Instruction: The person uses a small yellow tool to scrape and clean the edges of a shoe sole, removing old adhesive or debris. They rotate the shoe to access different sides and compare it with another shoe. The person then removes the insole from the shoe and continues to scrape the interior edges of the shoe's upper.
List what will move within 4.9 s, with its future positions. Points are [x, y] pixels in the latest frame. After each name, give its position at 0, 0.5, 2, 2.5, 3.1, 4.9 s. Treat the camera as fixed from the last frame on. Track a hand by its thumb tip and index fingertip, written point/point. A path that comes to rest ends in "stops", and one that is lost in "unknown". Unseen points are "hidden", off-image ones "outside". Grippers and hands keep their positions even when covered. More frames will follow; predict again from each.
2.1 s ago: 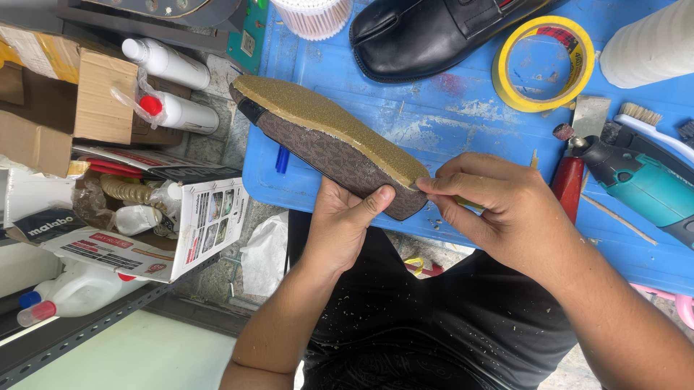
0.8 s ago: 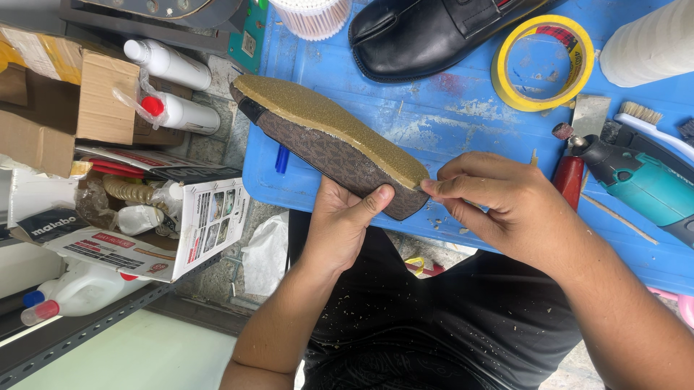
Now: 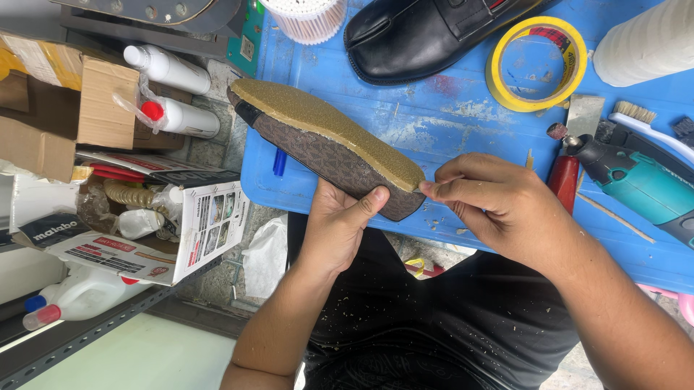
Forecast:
brown patterned flat shoe with tan sole: [325, 145] [325, 144] [354, 153] [355, 156] [358, 154] [361, 149]
small yellow craft knife: hidden hidden [489, 189] [467, 195] [466, 195] [459, 178]
left hand: [381, 191]/[361, 152] [382, 193]/[360, 151] [415, 190]/[404, 159] [419, 191]/[403, 160] [428, 193]/[405, 160] [430, 189]/[430, 182]
right hand: [442, 205]/[426, 190] [433, 203]/[423, 189] [453, 201]/[510, 156] [452, 192]/[484, 133] [445, 202]/[471, 176] [465, 187]/[456, 167]

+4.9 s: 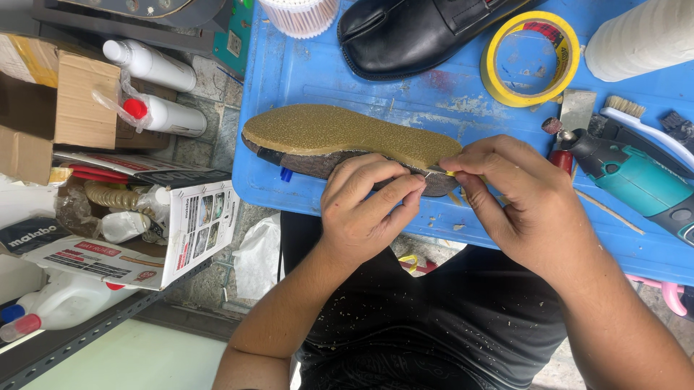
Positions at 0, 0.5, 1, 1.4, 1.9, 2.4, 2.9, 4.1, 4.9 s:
small yellow craft knife: [451, 173] [459, 188] [458, 190] [457, 192] hidden hidden hidden [481, 189] [507, 182]
left hand: [422, 185]/[421, 178] [420, 185]/[420, 177] [419, 185]/[419, 178] [418, 184]/[418, 177] [418, 185]/[417, 178] [418, 185]/[417, 178] [417, 185]/[417, 179] [392, 198]/[371, 176] [362, 181]/[342, 109]
right hand: [458, 182]/[448, 162] [459, 187]/[442, 164] [459, 191]/[439, 163] [458, 200]/[437, 167] [466, 194]/[439, 164] [463, 194]/[442, 166] [460, 198]/[438, 167] [429, 206]/[450, 148] [473, 176]/[475, 145]

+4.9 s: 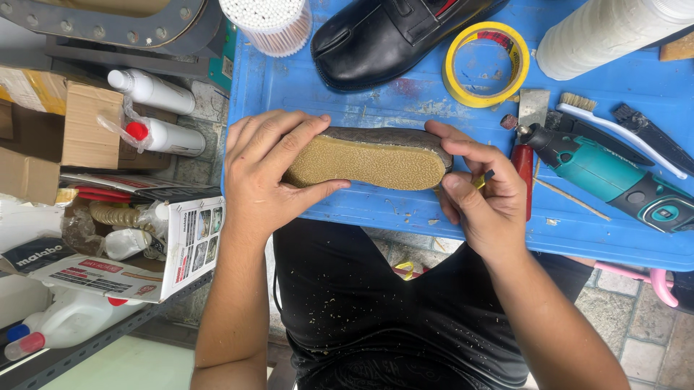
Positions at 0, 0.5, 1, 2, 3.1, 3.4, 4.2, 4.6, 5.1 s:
brown patterned flat shoe with tan sole: [345, 158] [348, 156] [346, 156] [358, 169] [420, 238] [415, 247] [385, 238] [363, 171] [360, 172]
small yellow craft knife: [479, 182] [468, 161] [467, 159] [489, 188] [492, 223] [486, 226] [502, 217] [505, 202] [480, 197]
left hand: [347, 187]/[324, 121] [354, 183]/[333, 124] [358, 182]/[334, 128] [328, 186]/[274, 130] [445, 242]/[445, 185] [433, 246]/[443, 185] [452, 173]/[462, 180] [393, 195]/[447, 159] [396, 174]/[411, 157]
right hand: [449, 178]/[449, 149] [446, 155]/[437, 142] [448, 160]/[436, 142] [460, 192]/[472, 167] [460, 220]/[466, 202] [451, 222]/[458, 210] [453, 247]/[460, 187] [465, 223]/[490, 177] [464, 203]/[459, 190]

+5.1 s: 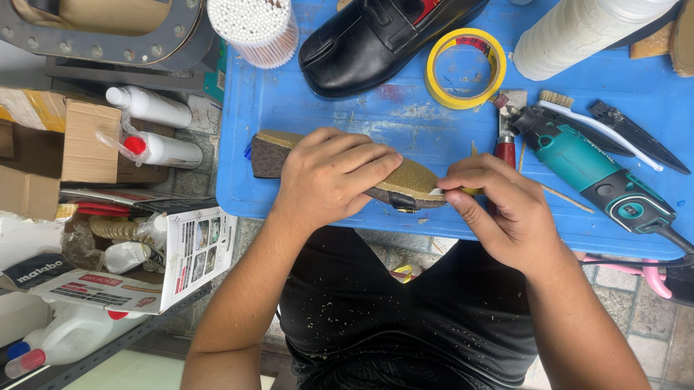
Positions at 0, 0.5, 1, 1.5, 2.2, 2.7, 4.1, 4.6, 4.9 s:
brown patterned flat shoe with tan sole: [349, 171] [348, 170] [347, 171] [348, 172] [348, 169] [347, 172] [328, 157] [322, 152] [321, 136]
small yellow craft knife: [464, 191] hidden hidden hidden [496, 189] [502, 170] [473, 126] [481, 120] [459, 127]
blue pen cap: [248, 151] [248, 151] [248, 151] [248, 151] hidden hidden [252, 140] [208, 96] hidden
left hand: [384, 172]/[397, 155] [384, 171]/[391, 155] [381, 170]/[392, 156] [384, 169]/[392, 156] [383, 166]/[390, 153] [369, 143]/[370, 124] [355, 132]/[352, 110] [370, 192]/[355, 166] [336, 155]/[322, 137]
right hand: [449, 197]/[444, 185] [439, 201]/[433, 186] [438, 201]/[430, 185] [437, 199]/[430, 185] [440, 201]/[481, 184] [443, 171]/[494, 164] [437, 117]/[464, 122] [459, 109]/[472, 113] [430, 140]/[454, 126]

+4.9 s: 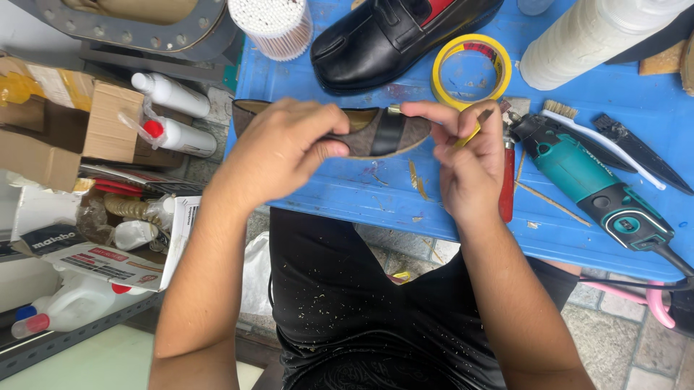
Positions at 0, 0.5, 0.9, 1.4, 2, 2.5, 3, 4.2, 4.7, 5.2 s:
brown patterned flat shoe with tan sole: [336, 130] [334, 122] [336, 122] [339, 124] [339, 127] [333, 130] [354, 124] [281, 166] [384, 130] [401, 114]
small yellow craft knife: [470, 132] [461, 150] [462, 152] [467, 146] [474, 140] [443, 140] [477, 135] [420, 163] [495, 130] [508, 110]
left hand: [348, 150]/[337, 131] [329, 129]/[325, 117] [331, 132]/[332, 117] [335, 135]/[337, 118] [342, 148]/[340, 135] [367, 148]/[369, 130] [320, 158]/[273, 88] [287, 204]/[226, 183] [403, 174]/[370, 142] [353, 149]/[335, 117]
right hand: [441, 143]/[465, 130] [404, 153]/[455, 145] [408, 153]/[456, 145] [423, 145]/[458, 147] [437, 139]/[464, 142] [396, 148]/[442, 133] [430, 126]/[475, 126] [410, 164]/[441, 167] [458, 155]/[491, 126] [460, 121]/[509, 101]

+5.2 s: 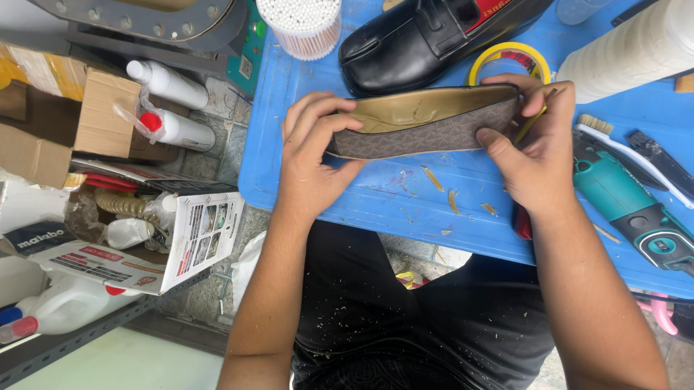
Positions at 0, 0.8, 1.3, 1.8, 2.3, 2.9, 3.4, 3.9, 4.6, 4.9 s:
brown patterned flat shoe with tan sole: [421, 125] [411, 128] [435, 126] [647, 116] [627, 101] [620, 86] [618, 86] [611, 84] [631, 100] [645, 101]
small yellow craft knife: [529, 124] [519, 125] [566, 130] outside outside outside outside outside outside outside
left hand: [369, 159]/[354, 127] [342, 165]/[349, 126] [381, 171]/[369, 122] [541, 148]/[548, 50] [515, 104]/[513, 16] [500, 82]/outside [493, 83]/[483, 6] [493, 80]/[479, 11] [496, 111]/[484, 49] [505, 119]/[494, 59]
right hand: [478, 132]/[531, 114] [466, 134]/[515, 115] [507, 129]/[569, 121] outside outside [689, 169]/outside [688, 165]/outside [679, 160]/outside [633, 146]/outside [679, 150]/outside

